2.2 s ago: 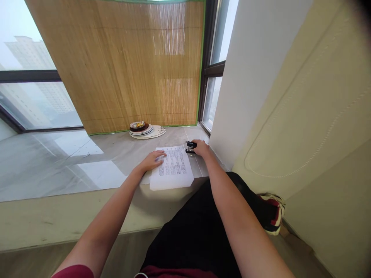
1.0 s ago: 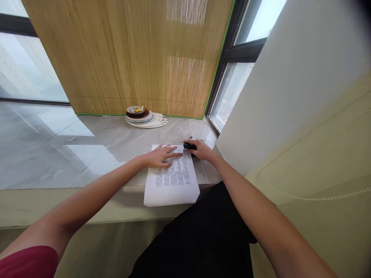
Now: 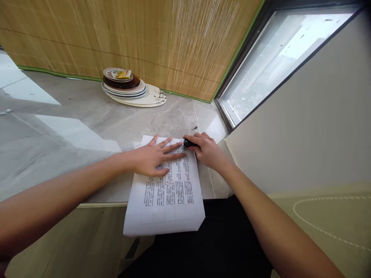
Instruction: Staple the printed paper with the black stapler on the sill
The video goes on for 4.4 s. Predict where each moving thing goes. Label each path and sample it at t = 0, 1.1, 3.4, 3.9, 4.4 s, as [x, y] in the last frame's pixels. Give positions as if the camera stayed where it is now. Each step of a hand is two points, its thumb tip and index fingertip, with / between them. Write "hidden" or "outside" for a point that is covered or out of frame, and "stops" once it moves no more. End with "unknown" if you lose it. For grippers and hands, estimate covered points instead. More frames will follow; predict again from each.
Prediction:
black stapler with orange button: [191, 144] [191, 145] [121, 148] [121, 148] [162, 142]
printed white paper sheets: [166, 185] [166, 185] [123, 179] [160, 175] [160, 175]
right hand: [192, 146]/[181, 139] [191, 146]/[182, 142] [126, 125]/[127, 116] [170, 127]/[168, 121] [166, 156]/[166, 146]

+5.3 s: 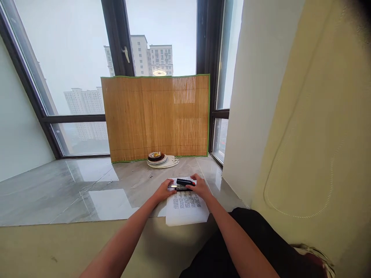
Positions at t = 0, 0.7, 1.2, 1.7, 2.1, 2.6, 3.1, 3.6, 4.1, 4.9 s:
black stapler with orange button: [184, 185] [175, 183] [176, 184] [184, 187] stops
small strip of staples: [151, 176] [151, 176] [151, 176] [151, 176] [151, 176] [151, 176] [157, 178] [164, 181] [172, 183] hidden
left hand: [176, 193]/[175, 183] [172, 186]/[172, 181] [170, 182]/[171, 181] [170, 181]/[170, 179] [169, 187]/[174, 182] [154, 176]/[153, 172] [150, 183]/[153, 184] [166, 182]/[169, 180] [172, 185]/[173, 183] [173, 184]/[172, 183]
right hand: [188, 187]/[189, 181] [181, 185]/[176, 184] [181, 186]/[177, 184] [182, 189]/[183, 182] [170, 187]/[168, 189] [203, 177]/[202, 178] [204, 179]/[203, 171] [203, 181]/[202, 173] [185, 189]/[186, 184] [187, 190]/[186, 184]

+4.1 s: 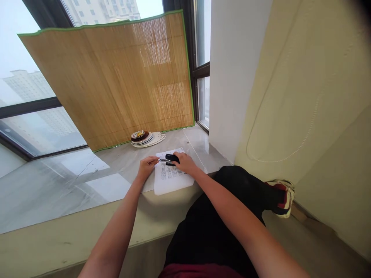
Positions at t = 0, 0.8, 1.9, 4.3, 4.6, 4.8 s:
black stapler with orange button: [172, 160] [172, 160] [171, 161] [187, 149] [183, 149] [182, 151]
left hand: [159, 161]/[159, 159] [158, 160]/[158, 159] [162, 164]/[161, 159] [177, 164]/[179, 157] [177, 166]/[181, 158] [178, 166]/[182, 158]
right hand: [173, 162]/[172, 157] [174, 162]/[173, 156] [173, 164]/[171, 158] [189, 150]/[186, 145] [186, 151]/[181, 146] [187, 151]/[179, 147]

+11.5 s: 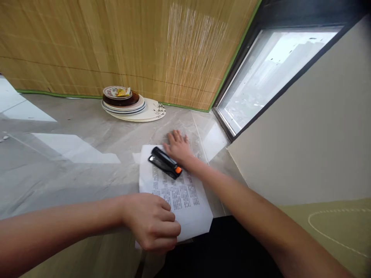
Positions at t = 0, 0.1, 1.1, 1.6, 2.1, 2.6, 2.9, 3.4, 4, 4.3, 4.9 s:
black stapler with orange button: [166, 162] [166, 162] [166, 162] [171, 156] [174, 158] [173, 158] [173, 158] [169, 155] [174, 162] stops
printed white paper sheets: [172, 193] [165, 190] [179, 191] stops
small strip of staples: hidden hidden hidden hidden hidden hidden hidden hidden [144, 142] [161, 138] [189, 132]
left hand: [172, 246]/[159, 236] [170, 251]/[157, 242] [154, 158]/[157, 163] [161, 173]/[170, 152] [163, 170]/[171, 152] [155, 169]/[168, 149] [159, 166]/[168, 148] [148, 129]/[162, 140] [141, 134]/[150, 132] [145, 126]/[164, 137] [136, 126]/[138, 123]
right hand: [163, 144]/[167, 135] [144, 144]/[148, 135] [190, 133]/[187, 142] [179, 165]/[175, 159] [191, 160]/[184, 153] [189, 160]/[183, 151] [176, 167]/[172, 159] [172, 166]/[158, 167] [177, 169]/[176, 160] [164, 149]/[156, 148] [188, 134]/[184, 136]

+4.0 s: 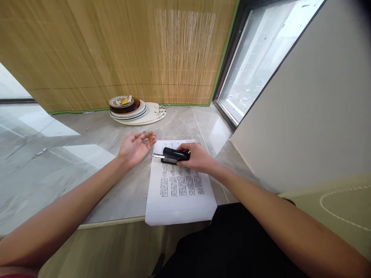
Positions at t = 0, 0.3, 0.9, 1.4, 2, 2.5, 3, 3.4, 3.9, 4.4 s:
black stapler with orange button: [175, 156] [176, 158] [176, 158] [176, 158] [174, 155] [179, 151] [179, 155] [179, 155] [181, 156] [194, 144]
small strip of staples: [145, 141] [159, 136] [186, 127] [194, 129] [203, 132] stops
left hand: [143, 134]/[150, 131] [143, 127]/[162, 134] [138, 128]/[140, 125] [142, 138]/[145, 138] [150, 135]/[150, 133] [159, 141]/[161, 140] [165, 157]/[167, 152] [167, 161]/[168, 159] [167, 159]/[168, 150] [171, 161]/[176, 152]
right hand: [178, 163]/[176, 155] [162, 145]/[155, 144] [186, 129]/[183, 131] [205, 133]/[201, 136] [172, 162]/[173, 147] [181, 156]/[178, 151] [181, 159]/[177, 155] [181, 160]/[177, 155] [182, 161]/[176, 154] [192, 149]/[189, 143]

